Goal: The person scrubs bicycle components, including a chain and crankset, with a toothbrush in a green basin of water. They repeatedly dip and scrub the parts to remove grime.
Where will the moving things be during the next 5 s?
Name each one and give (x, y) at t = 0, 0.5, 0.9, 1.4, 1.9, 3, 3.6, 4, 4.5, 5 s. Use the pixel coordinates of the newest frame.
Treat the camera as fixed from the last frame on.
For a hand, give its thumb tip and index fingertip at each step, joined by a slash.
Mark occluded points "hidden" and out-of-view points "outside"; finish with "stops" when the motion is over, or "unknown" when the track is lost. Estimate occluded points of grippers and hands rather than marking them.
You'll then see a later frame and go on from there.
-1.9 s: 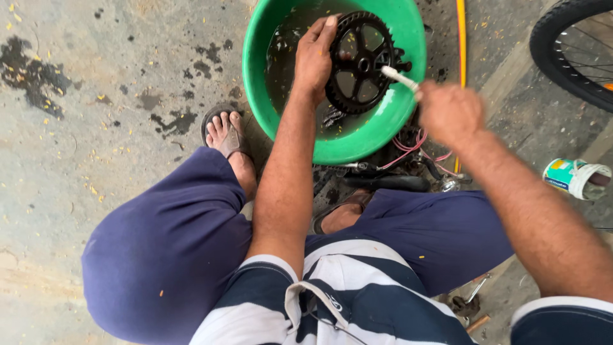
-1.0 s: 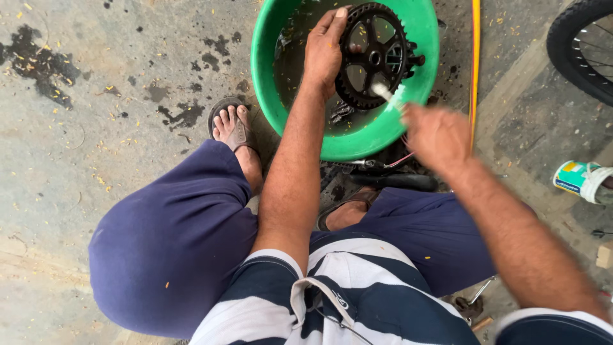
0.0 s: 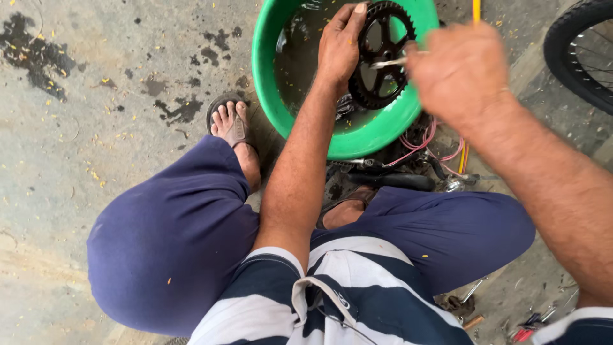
black bicycle crankset: (385, 57) (381, 54) (385, 57) (383, 58) (375, 55) (354, 50) (340, 54) (332, 59) (323, 80) (334, 74)
white and orange toothbrush: (400, 61) (389, 60) (404, 70) (391, 112) (400, 113) (396, 77) (390, 77) (384, 74) (379, 94) (376, 85)
left hand: (360, 8)/(367, 7) (360, 8)/(369, 9) (362, 6)/(371, 7) (358, 9)/(366, 7) (343, 9)/(353, 7) (307, 17)/(314, 14) (293, 27)/(306, 25) (287, 34)/(303, 35) (309, 64)/(286, 53) (366, 94)/(315, 53)
right hand: (414, 65)/(420, 59) (405, 62)/(410, 53) (412, 74)/(420, 68) (400, 120)/(406, 121) (401, 130)/(401, 127) (397, 100)/(395, 101) (386, 93)/(385, 100) (379, 93)/(381, 101) (377, 102)/(381, 103) (384, 94)/(380, 78)

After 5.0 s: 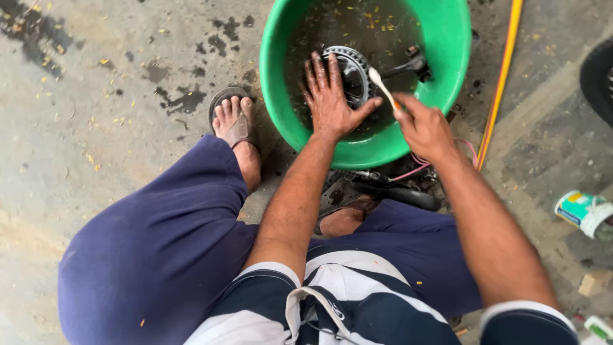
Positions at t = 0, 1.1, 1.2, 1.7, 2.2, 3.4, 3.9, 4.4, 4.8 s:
black bicycle crankset: (347, 79) (351, 84) (351, 84) (353, 87) (357, 92) (368, 79) (375, 82) (373, 85) (362, 81)
white and orange toothbrush: (390, 97) (411, 107) (398, 101) (379, 107) (374, 134) (371, 130) (371, 127) (380, 110) (400, 131)
left hand: (378, 103)/(329, 54) (352, 86)/(335, 69) (350, 82)/(335, 71) (340, 68)/(332, 69) (340, 69)/(335, 71) (348, 59)/(358, 80) (356, 67)/(363, 90) (353, 67)/(360, 89) (346, 66)/(349, 84)
right hand: (397, 108)/(394, 90) (410, 119)/(410, 105) (401, 114)/(402, 101) (382, 131)/(383, 113) (375, 144)/(380, 124) (382, 143)/(386, 121) (373, 144)/(376, 122) (378, 140)/(384, 119) (396, 158)/(405, 135)

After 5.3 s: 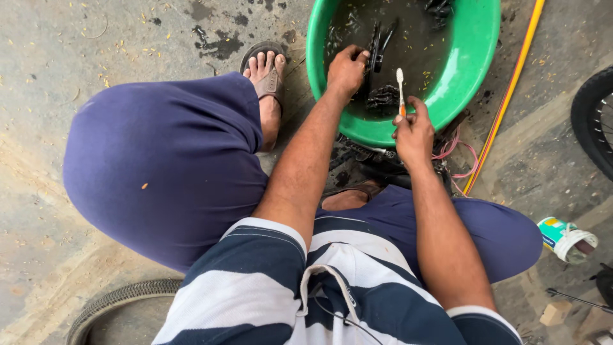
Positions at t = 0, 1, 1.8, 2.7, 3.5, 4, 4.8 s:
black bicycle crankset: (374, 61) (374, 62) (387, 63) (384, 63) (389, 65) (393, 59) (400, 69)
white and orange toothbrush: (401, 99) (375, 45) hidden outside (423, 98) (391, 96) (398, 113)
left hand: (367, 51)/(365, 51) (368, 42)/(374, 55) (375, 41)/(371, 47) (369, 31)/(370, 44) (380, 38)/(378, 32) (386, 43)/(381, 33) (393, 44)/(384, 41)
right hand: (400, 114)/(409, 95) (372, 77)/(385, 45) outside outside (421, 106)/(422, 95) (394, 111)/(398, 103) (401, 123)/(405, 116)

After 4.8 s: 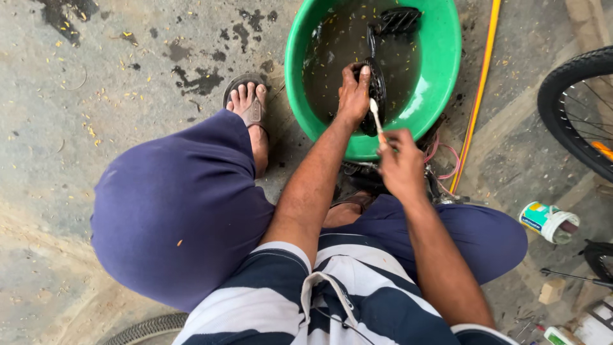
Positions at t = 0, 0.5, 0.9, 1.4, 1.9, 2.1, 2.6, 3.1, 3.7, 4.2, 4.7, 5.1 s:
black bicycle crankset: (375, 86) (363, 86) (362, 86) (352, 89) (340, 97) (342, 95) (341, 95) (343, 96) (339, 95) (345, 96) (344, 99) (342, 103)
white and orange toothbrush: (379, 130) (389, 107) (393, 110) (355, 101) (352, 138) (386, 112) (347, 92) (346, 109) (346, 88) (348, 116) (346, 105) (350, 120)
left hand: (367, 65)/(357, 62) (350, 61)/(349, 58) (348, 59)/(346, 58) (336, 58)/(360, 64) (317, 68)/(335, 70) (314, 69)/(334, 71) (321, 70)/(336, 75) stops
right hand: (384, 139)/(386, 132) (391, 113)/(397, 100) (393, 117)/(393, 105) (356, 125)/(357, 113) (359, 143)/(360, 132) (387, 124)/(389, 115) (354, 116)/(353, 102) (349, 115)/(349, 100) (355, 118)/(355, 101) (349, 127)/(351, 110) (351, 133)/(352, 115) (348, 137)/(351, 122)

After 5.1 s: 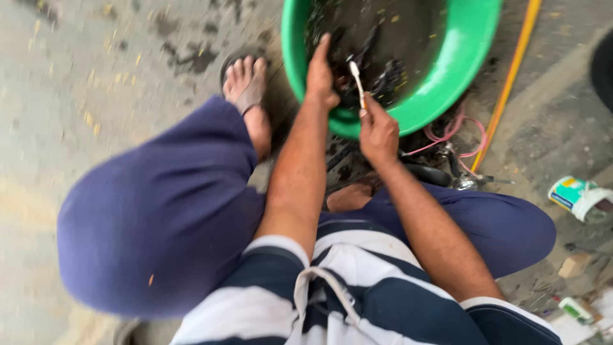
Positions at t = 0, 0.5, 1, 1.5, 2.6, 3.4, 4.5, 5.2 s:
black bicycle crankset: (352, 73) (355, 66) (359, 63) stops
white and orange toothbrush: (361, 93) (342, 83) (345, 85) (349, 97) (360, 71) (343, 89) (359, 107) (358, 104)
right hand: (359, 114)/(362, 96) (349, 102)/(349, 85) (350, 105)/(347, 87) (358, 107)/(354, 91) (376, 81)/(374, 72) (353, 100)/(355, 96) (360, 120)/(361, 117) (362, 119)/(364, 116)

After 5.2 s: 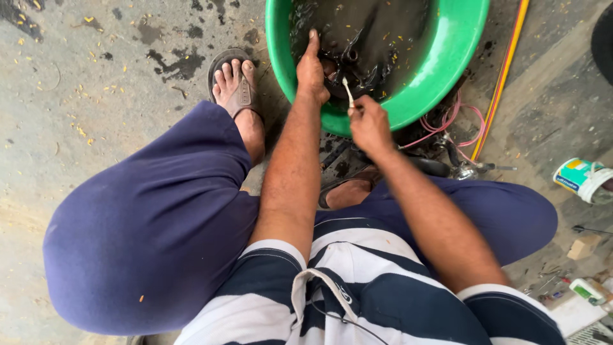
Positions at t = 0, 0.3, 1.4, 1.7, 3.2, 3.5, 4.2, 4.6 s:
white and orange toothbrush: (351, 99) (348, 91) (362, 87) (375, 91) (386, 76) (375, 97) (388, 92) (386, 92)
right hand: (355, 114)/(357, 111) (355, 111)/(357, 107) (361, 95)/(365, 93) (384, 105)/(384, 104) (397, 92)/(397, 92) (384, 113)/(386, 111) (404, 97)/(402, 91) (390, 105)/(388, 95)

